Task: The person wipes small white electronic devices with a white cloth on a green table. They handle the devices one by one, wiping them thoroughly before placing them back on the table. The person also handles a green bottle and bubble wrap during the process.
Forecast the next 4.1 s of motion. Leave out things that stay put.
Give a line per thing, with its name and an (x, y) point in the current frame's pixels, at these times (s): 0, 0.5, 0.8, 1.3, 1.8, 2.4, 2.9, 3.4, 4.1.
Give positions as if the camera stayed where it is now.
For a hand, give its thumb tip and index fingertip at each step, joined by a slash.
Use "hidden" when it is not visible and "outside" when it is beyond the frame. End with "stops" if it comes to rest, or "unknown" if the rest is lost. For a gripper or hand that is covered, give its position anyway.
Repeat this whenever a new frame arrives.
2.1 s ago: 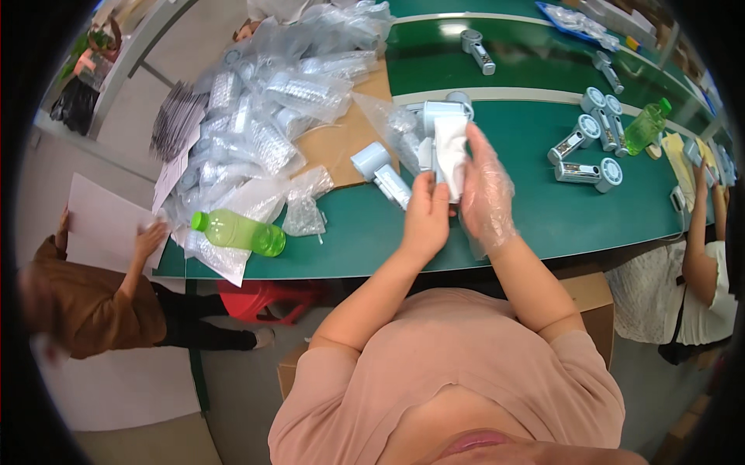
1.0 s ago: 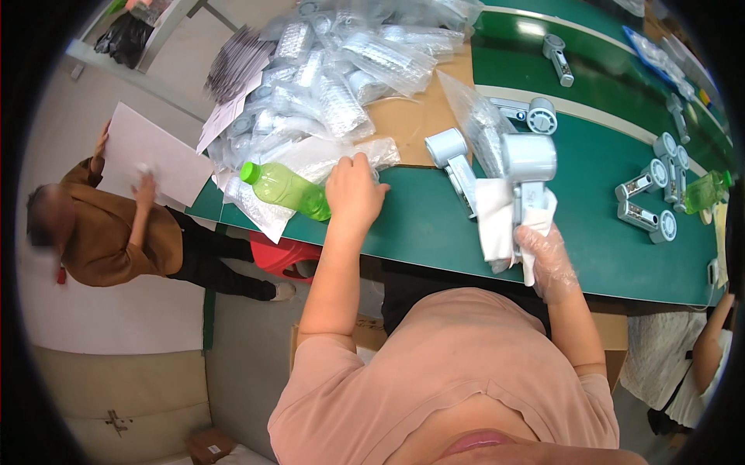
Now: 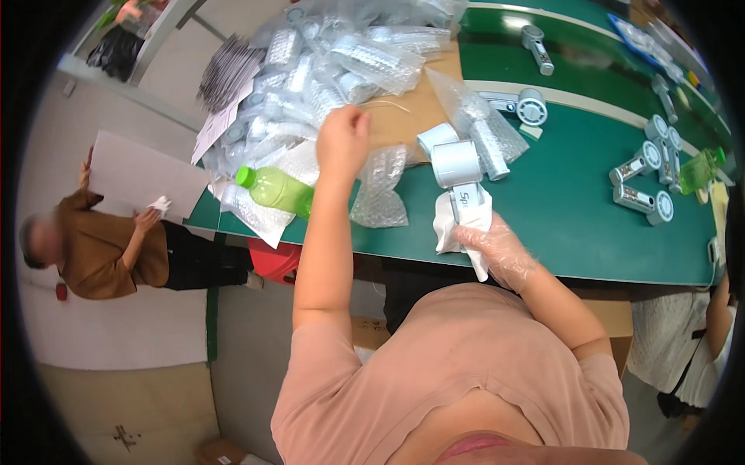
white cloth: (459, 229) (465, 219) (468, 220) (482, 228) (500, 255) (464, 263) (443, 259) (487, 228) (494, 211)
pale blue handheld fan: (461, 181) (482, 167) (490, 167) (494, 175) (488, 209) (439, 228) (429, 212) (451, 208) (448, 162)
bubble wrap bag: (380, 188) (371, 210) (380, 238) (398, 203) (395, 202) (380, 177) (398, 135) (425, 155) (449, 181)
left hand: (378, 119)/(362, 118) (348, 180)/(351, 175) (348, 204)/(356, 199) (403, 254)/(396, 238) (423, 226)/(420, 227) (434, 212)/(432, 210) (411, 204)/(409, 200) (427, 185)/(433, 178) (422, 133)/(426, 141)
right hand: (454, 229)/(453, 202) (471, 209)/(469, 192) (479, 210)/(476, 192) (488, 223)/(490, 200) (499, 244)/(497, 233) (446, 239)/(447, 246) (455, 206)/(435, 227) (473, 187)/(468, 196) (491, 162)/(498, 151)

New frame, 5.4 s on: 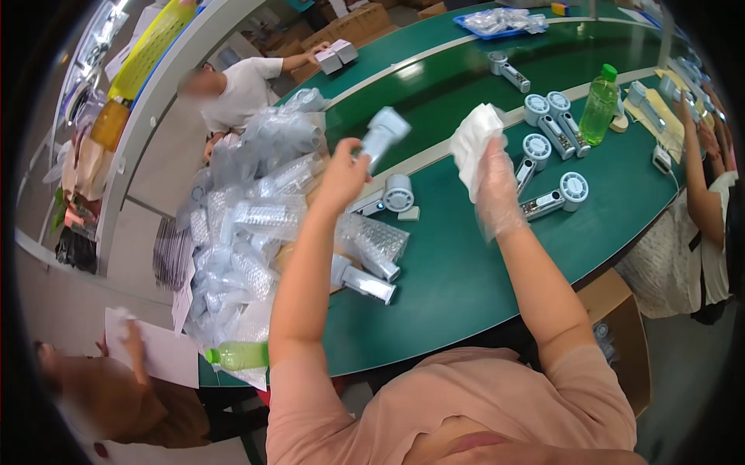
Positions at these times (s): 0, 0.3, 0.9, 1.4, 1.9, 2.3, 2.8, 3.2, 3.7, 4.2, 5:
white cloth: (474, 142) (425, 175) (367, 269) (383, 305) (413, 319) (403, 345) (396, 352) (384, 345) (398, 346) (389, 339) (366, 316)
pale blue handheld fan: (380, 137) (400, 244) (348, 288) (332, 283) (360, 296) (343, 342) (341, 345) (331, 345) (313, 333) (319, 333) (297, 342)
bubble wrap bag: hidden hidden (257, 327) (252, 324) (309, 318) (303, 317) (294, 325) (284, 334) (296, 312) (295, 282) (305, 315)
left hand: (368, 158)/(363, 146) (385, 263)/(386, 234) (393, 303)/(393, 294) (284, 313)/(281, 306) (356, 323)/(345, 326) (347, 322)/(351, 318) (330, 330)/(331, 331) (341, 310)/(335, 308) (380, 303)/(373, 296) (354, 309)/(338, 302) (307, 297)/(314, 299)
right hand: (487, 141)/(465, 129) (443, 171)/(427, 172) (392, 253)/(385, 239) (380, 295)/(386, 268) (416, 287)/(415, 283) (385, 332)/(386, 323) (378, 337)/(377, 332) (372, 330)/(370, 326) (373, 320)/(370, 308) (377, 303)/(373, 304) (364, 319)/(352, 308)

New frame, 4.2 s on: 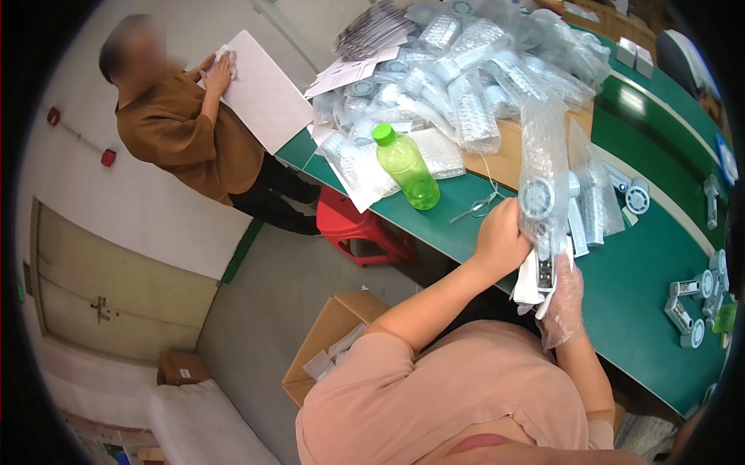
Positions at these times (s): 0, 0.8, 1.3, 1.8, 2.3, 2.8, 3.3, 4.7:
white cloth: (532, 282) (575, 255) (622, 240) (655, 277) (668, 279) (650, 258) (578, 228) (563, 264)
pale blue handheld fan: (541, 227) (562, 222) (546, 140) hidden hidden hidden hidden hidden
bubble wrap bag: (544, 163) (569, 205) (545, 117) hidden hidden hidden hidden hidden
pale blue handheld fan: (575, 213) (575, 213) (575, 213) (575, 213) (566, 206) (558, 208) (576, 263) (594, 246)
bubble wrap bag: hidden hidden hidden hidden (440, 154) (440, 154) (440, 154) (492, 173)
left hand: (540, 231)/(531, 213) (550, 187)/(548, 194) (507, 65)/(507, 78) (496, 73)/(487, 61) (565, 261)/(566, 224) (529, 243)/(535, 210) (524, 247)/(555, 252) (514, 208)/(513, 195)
right hand: (563, 248)/(547, 243) (570, 255)/(573, 236) (642, 225)/(643, 209) (682, 277)/(671, 249) (692, 301)/(687, 263) (671, 283)/(663, 238) (612, 230)/(593, 216) (587, 251)/(583, 243)

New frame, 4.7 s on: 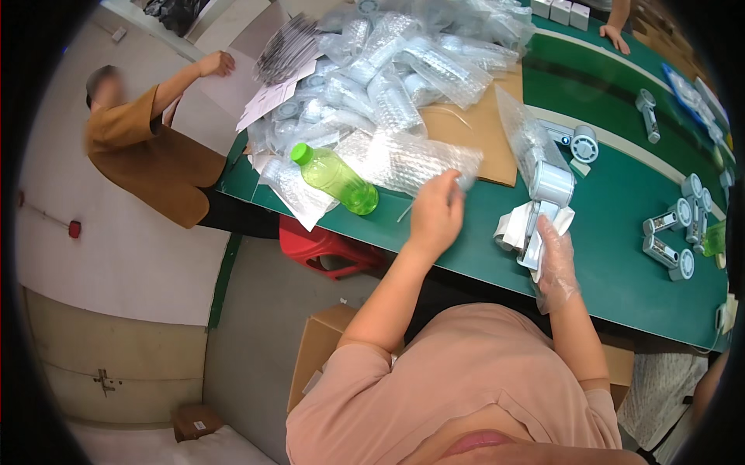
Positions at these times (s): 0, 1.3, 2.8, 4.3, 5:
white cloth: (519, 232) (507, 239) (518, 242) (527, 230) (578, 191)
pale blue handheld fan: (545, 207) (493, 249) (501, 208) hidden hidden
bubble wrap bag: (419, 163) (424, 172) (506, 219) hidden hidden
fan in bubble wrap bag: (530, 142) (530, 142) (530, 142) (504, 168) (391, 72)
left hand: (454, 190)/(450, 178) (492, 211)/(491, 208) (484, 180)/(484, 186) (507, 221)/(508, 183) (452, 87)/(433, 63)
right hand: (541, 214)/(536, 206) (499, 236)/(496, 232) (520, 247)/(518, 227) (519, 209)/(526, 206) (599, 167)/(587, 160)

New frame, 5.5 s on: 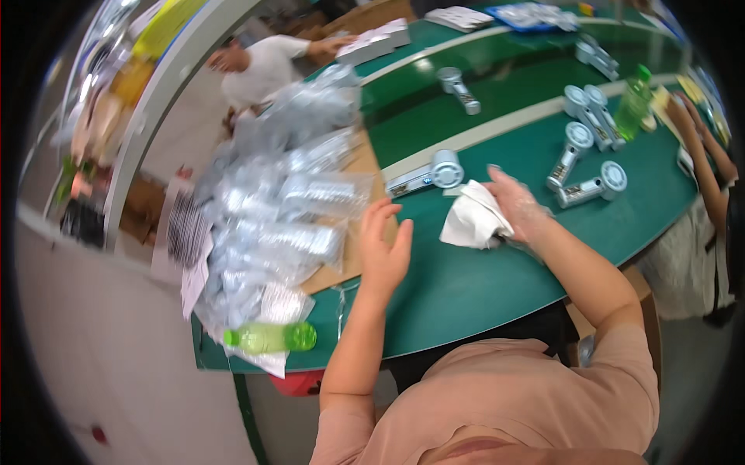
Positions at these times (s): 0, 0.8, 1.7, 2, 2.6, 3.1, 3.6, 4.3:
white cloth: (474, 217) (477, 243) (453, 218) (417, 256) (446, 283) (445, 314) (451, 311) (466, 300)
pale blue handheld fan: (459, 90) (451, 86) (399, 261) (414, 303) (449, 247) (452, 247) (459, 237) (482, 219)
bubble wrap bag: hidden hidden hidden hidden (260, 350) (260, 350) (256, 342) (391, 296)
left hand: (407, 223)/(396, 206) (468, 102)/(462, 102) (404, 301)/(399, 273) (423, 316)/(422, 285) (449, 299)/(438, 274) (404, 316)/(407, 313) (290, 333)/(279, 328) (350, 319)/(353, 302)
right hand: (483, 169)/(462, 186) (481, 230)/(468, 218) (475, 198)/(451, 185) (424, 277)/(407, 257) (443, 262)/(429, 250) (437, 303)/(439, 281) (443, 297)/(445, 274) (460, 276)/(461, 257)

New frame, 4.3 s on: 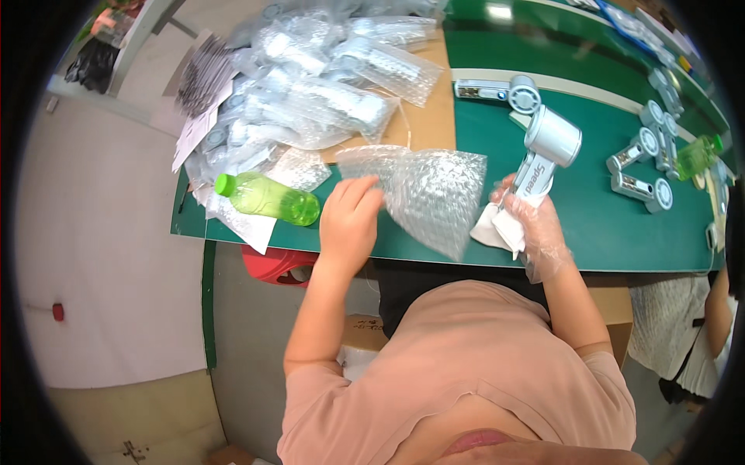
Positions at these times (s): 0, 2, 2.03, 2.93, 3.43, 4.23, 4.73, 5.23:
white cloth: (498, 228) (480, 246) (482, 245) (501, 226) (604, 188) (660, 244) (617, 230) (492, 171)
pale blue handheld fan: (544, 153) (455, 167) (458, 170) (466, 192) (364, 63) hidden hidden hidden
bubble wrap bag: (425, 192) (434, 143) (437, 144) (452, 183) (362, 51) hidden hidden hidden
pale blue handheld fan: (643, 189) (643, 189) (643, 189) (643, 189) (643, 189) (643, 189) (592, 210) (524, 164)
left hand: (365, 205)/(376, 187) (448, 196)/(447, 189) (448, 193)/(446, 187) (433, 156)/(433, 168) (305, 16)/(302, 7) (617, 200)/(612, 178) (555, 217)/(545, 218) (516, 205)/(505, 205)
right hand: (504, 199)/(506, 182) (487, 188)/(466, 202) (485, 189)/(466, 203) (498, 224)/(501, 210) (637, 169)/(612, 139) (688, 260)/(686, 223) (629, 186)/(604, 163) (534, 165)/(518, 151)

